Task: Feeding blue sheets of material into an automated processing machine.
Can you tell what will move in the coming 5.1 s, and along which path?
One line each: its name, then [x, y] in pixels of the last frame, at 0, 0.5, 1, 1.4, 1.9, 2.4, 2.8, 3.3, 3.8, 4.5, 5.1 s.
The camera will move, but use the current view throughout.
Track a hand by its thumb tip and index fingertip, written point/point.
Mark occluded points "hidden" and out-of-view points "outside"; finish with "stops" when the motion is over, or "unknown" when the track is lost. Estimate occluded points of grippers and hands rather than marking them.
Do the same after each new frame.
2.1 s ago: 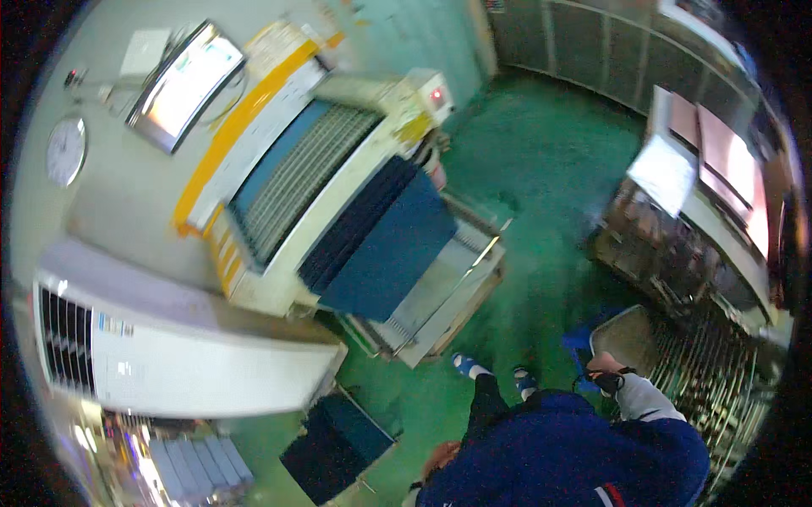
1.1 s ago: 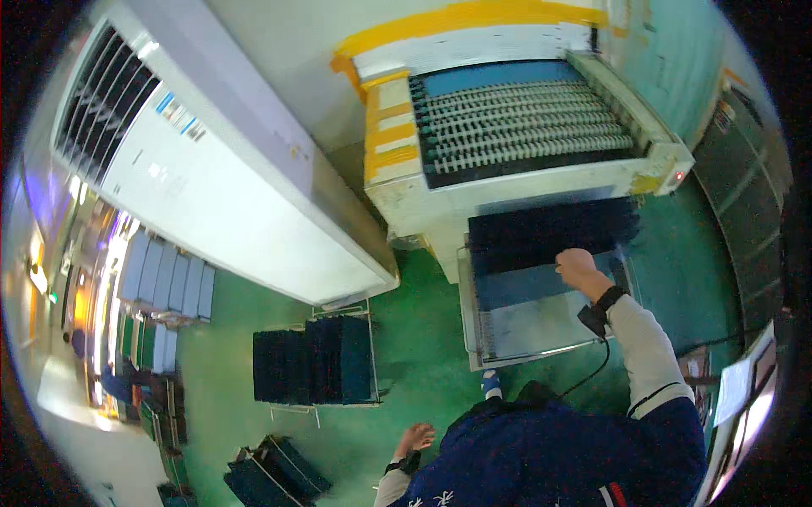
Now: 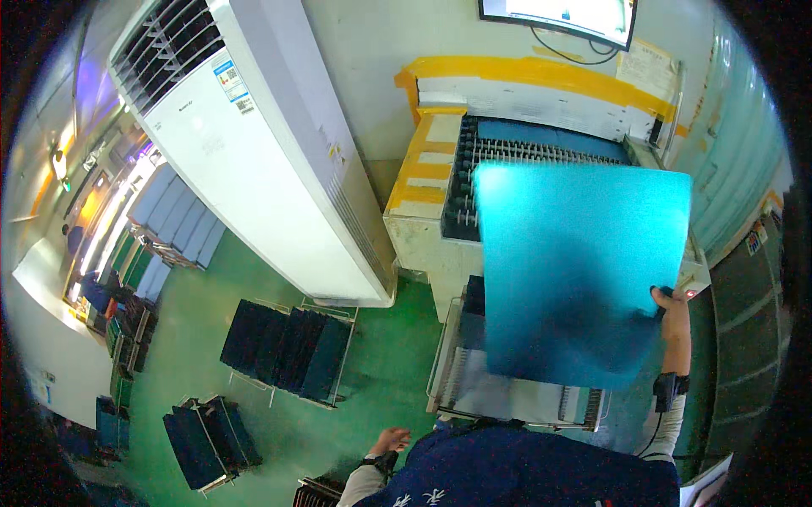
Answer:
blue sheet: [582, 269] [570, 218] [550, 188] stops
blue sheet: hidden [538, 333] [538, 333] [538, 333] [532, 334] [518, 336] [514, 337] [516, 337] [522, 339] [524, 336] [517, 330]
left hand: [402, 431]/[407, 432] [398, 439]/[401, 440] [410, 448]/[409, 448] [415, 449]/[416, 449] [429, 453]/[427, 454] [435, 440]/[431, 444] [430, 440]/[427, 442] [424, 456]/[423, 459] [421, 457]/[422, 461] [391, 493]/[396, 492] [377, 504]/[379, 503]
right hand: [657, 289]/[655, 287] [611, 259]/[607, 261] [594, 257]/[583, 266] [577, 261]/[570, 270] [543, 332]/[542, 324] [546, 332]/[551, 325] [547, 326]/[554, 316] [551, 325]/[557, 311] [550, 325]/[557, 311] [551, 318]/[558, 300] [553, 312]/[560, 295]

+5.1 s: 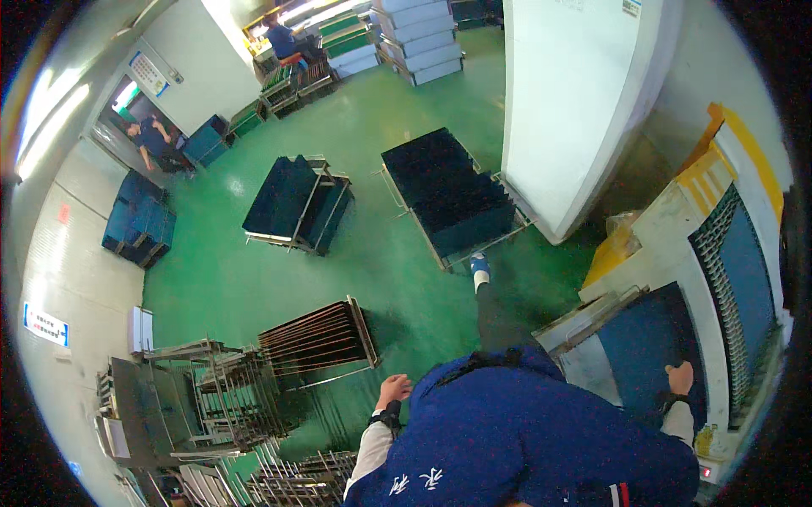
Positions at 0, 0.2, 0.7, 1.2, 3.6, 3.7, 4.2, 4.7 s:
left hand: [405, 375]/[404, 375] [405, 371]/[406, 371] [405, 376]/[407, 377] [408, 366]/[409, 366] [418, 370]/[419, 371] [424, 365]/[425, 366] [434, 380]/[433, 381] [460, 361]/[459, 365]

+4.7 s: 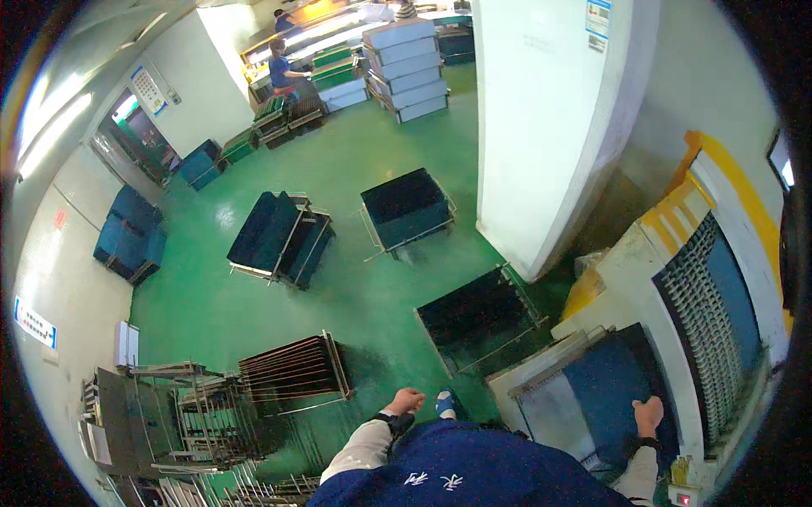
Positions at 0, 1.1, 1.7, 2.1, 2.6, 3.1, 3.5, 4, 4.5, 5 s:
left hand: [423, 397]/[422, 400] [446, 422]/[439, 423] [437, 417]/[442, 413] stops

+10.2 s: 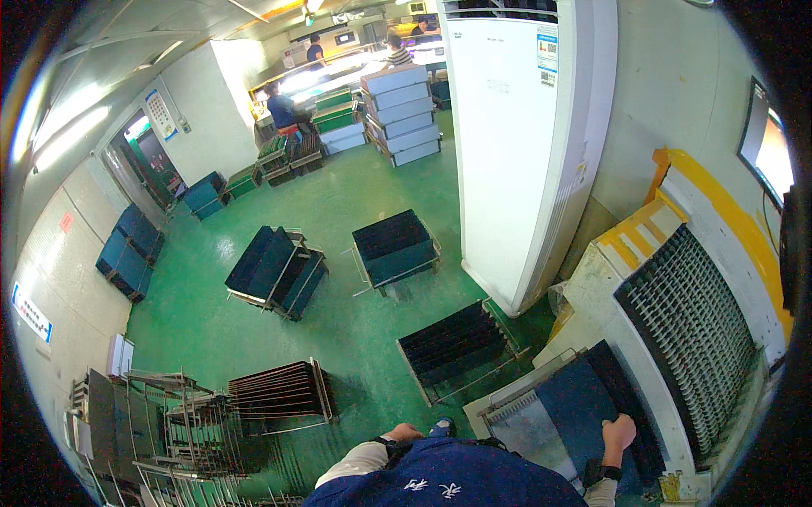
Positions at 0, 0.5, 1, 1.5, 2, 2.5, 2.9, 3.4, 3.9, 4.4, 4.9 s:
blue sheet: [579, 412] [579, 412] [579, 412] [578, 415] [572, 421] [658, 390] [705, 346] [711, 334] [721, 324] [726, 319] [726, 310]
left hand: [421, 436]/[419, 436] [420, 436]/[418, 437] [420, 437]/[419, 437] [422, 438]/[419, 438] [421, 441]/[417, 441] [424, 436]/[422, 436] [418, 442]/[416, 439] [411, 445]/[410, 443] [408, 440]/[405, 440] [402, 448]/[402, 443] [410, 442]/[411, 439]
right hand: [607, 426]/[622, 418] [607, 426]/[622, 419] [608, 425]/[622, 419] [607, 427]/[622, 421] [601, 434]/[613, 429] [690, 433]/[699, 428] [705, 420]/[707, 412] [702, 380]/[696, 380] [682, 361]/[693, 351] [691, 346]/[702, 337] [660, 377]/[667, 366]

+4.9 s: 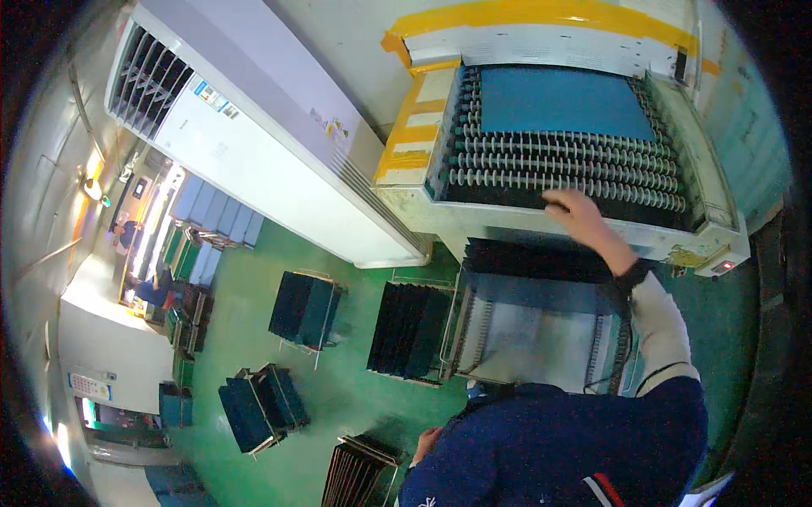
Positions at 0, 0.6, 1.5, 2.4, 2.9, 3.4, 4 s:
left hand: [441, 432]/[441, 428] [438, 412]/[439, 414] [440, 414]/[441, 415] [439, 418]/[441, 418] stops
right hand: [551, 213]/[551, 196] [551, 305]/[552, 289] [560, 286]/[567, 280] [558, 286]/[565, 279] [558, 287]/[564, 281] stops

